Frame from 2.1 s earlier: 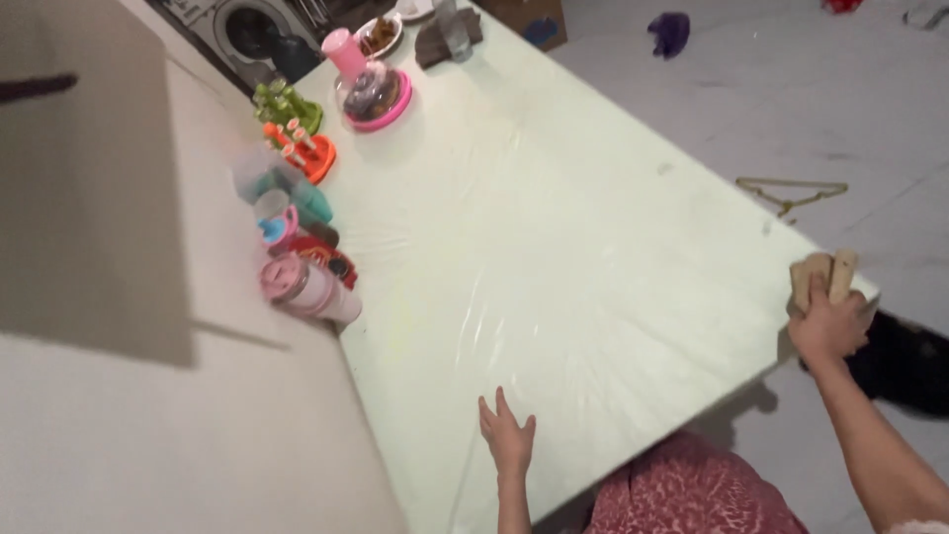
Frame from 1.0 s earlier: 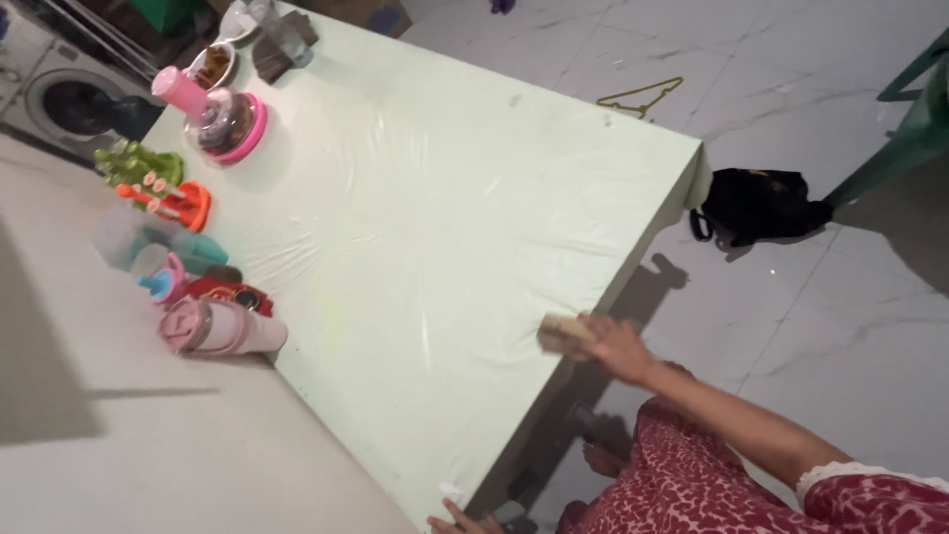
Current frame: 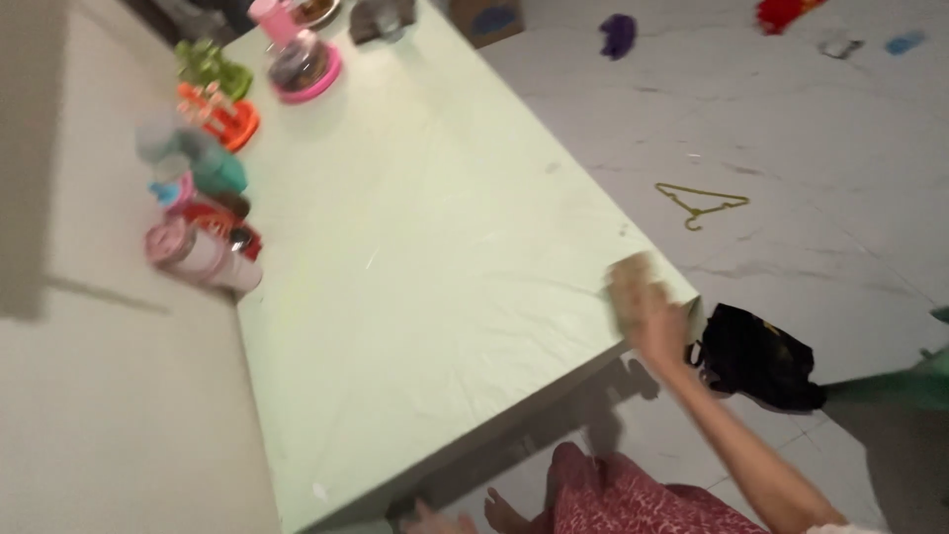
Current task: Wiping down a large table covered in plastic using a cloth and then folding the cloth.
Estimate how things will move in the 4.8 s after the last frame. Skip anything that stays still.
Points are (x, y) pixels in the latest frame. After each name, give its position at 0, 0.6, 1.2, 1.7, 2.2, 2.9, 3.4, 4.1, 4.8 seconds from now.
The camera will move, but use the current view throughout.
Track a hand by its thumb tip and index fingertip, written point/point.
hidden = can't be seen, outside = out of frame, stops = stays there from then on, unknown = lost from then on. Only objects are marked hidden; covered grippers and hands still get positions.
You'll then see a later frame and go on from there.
tan wiping cloth: (632, 288) (669, 303) (547, 400) (442, 484) (413, 513) outside outside outside outside
right hand: (637, 306)/(636, 279) (687, 332)/(666, 292) unknown

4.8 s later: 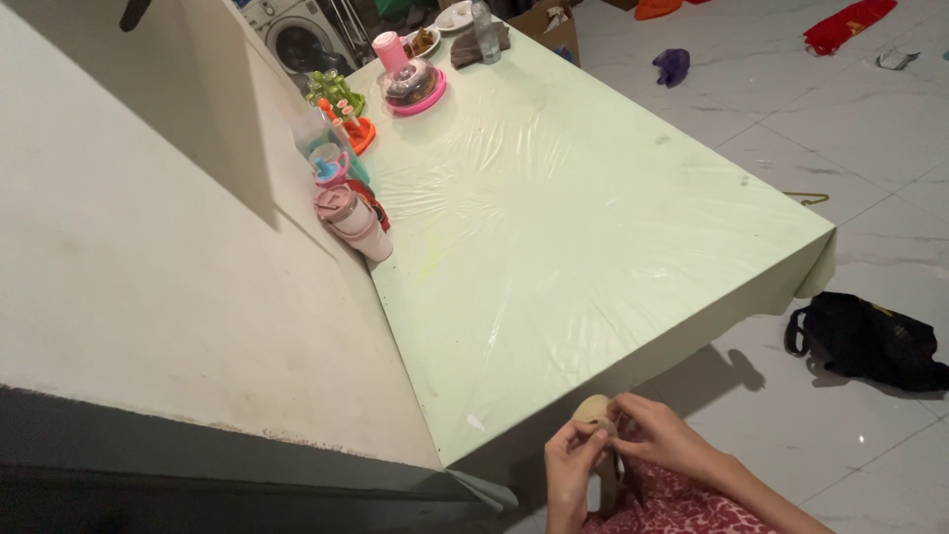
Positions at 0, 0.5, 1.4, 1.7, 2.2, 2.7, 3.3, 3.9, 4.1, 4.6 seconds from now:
tan wiping cloth: (598, 423) (601, 427) (611, 398) (652, 412) (637, 342) (708, 310) (742, 324) (659, 385) (628, 391) (621, 378)
left hand: (600, 429)/(600, 434) (603, 438)/(603, 442) (486, 433)/(487, 436) (492, 443)/(489, 446) (655, 379)/(648, 383) (722, 319)/(729, 320) (725, 333)/(712, 307) (591, 378)/(593, 362) (563, 391)/(577, 361) (553, 369)/(566, 356)
right hand: (609, 442)/(608, 415) (619, 443)/(614, 424) (730, 344)/(718, 341) (770, 336)/(752, 340) (674, 368)/(665, 359) (739, 332)/(727, 306) (767, 321)/(770, 313) (702, 371)/(705, 360) (683, 390)/(690, 378) (668, 352)/(676, 341)

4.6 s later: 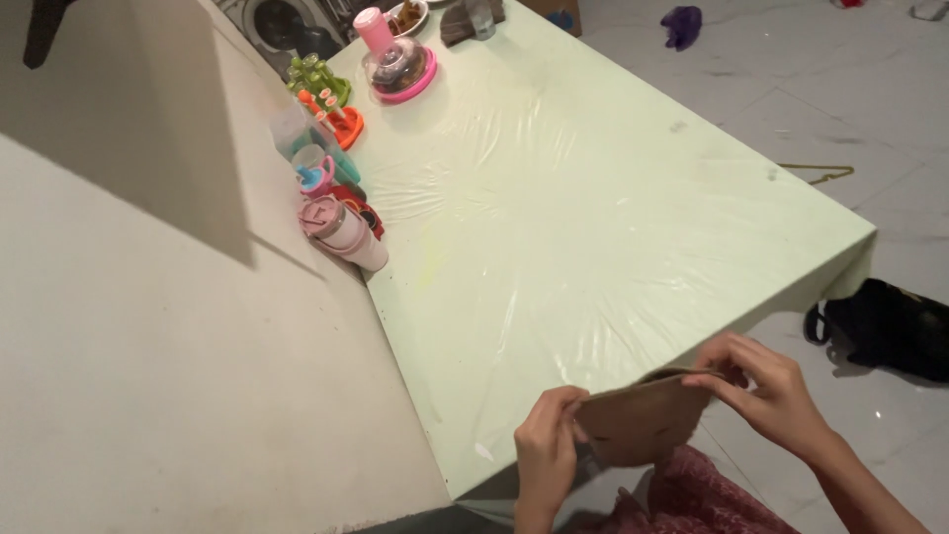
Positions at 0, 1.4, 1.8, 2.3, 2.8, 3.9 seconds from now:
tan wiping cloth: (641, 417) (580, 276) (580, 275) (579, 288) (555, 254) (427, 245)
left hand: (568, 409)/(580, 394) (581, 322)/(550, 307) (586, 332)/(568, 315) (517, 378)/(478, 379) (517, 325)/(458, 332) (529, 336)/(469, 344)
right hand: (690, 385)/(697, 372) (611, 304)/(603, 289) (610, 303)/(602, 298) (601, 315)/(554, 277) (575, 263)/(555, 256) (441, 248)/(422, 244)

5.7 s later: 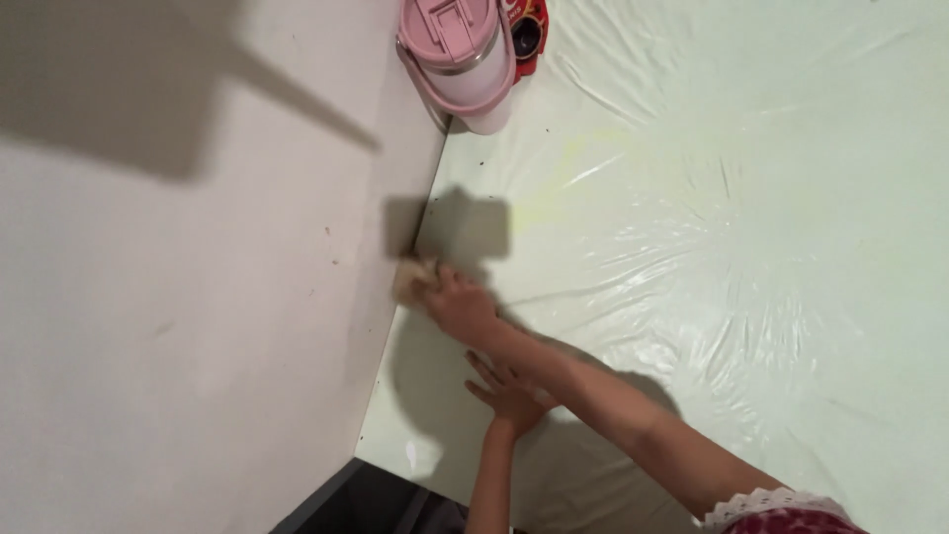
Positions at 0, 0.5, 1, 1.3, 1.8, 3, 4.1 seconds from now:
tan wiping cloth: (417, 280) (888, 301) (834, 427) (405, 391) (634, 533) outside (637, 473)
left hand: (568, 393)/(507, 335) (554, 401)/(490, 333) (447, 445)/(411, 399) outside/(334, 513) (361, 512)/(330, 465) (362, 487)/(338, 439) (567, 486)/(564, 410)
right hand: (424, 291)/(415, 273) (850, 311)/(858, 301) (812, 433)/(847, 428) (402, 417)/(397, 383) outside outside (632, 490)/(625, 457)

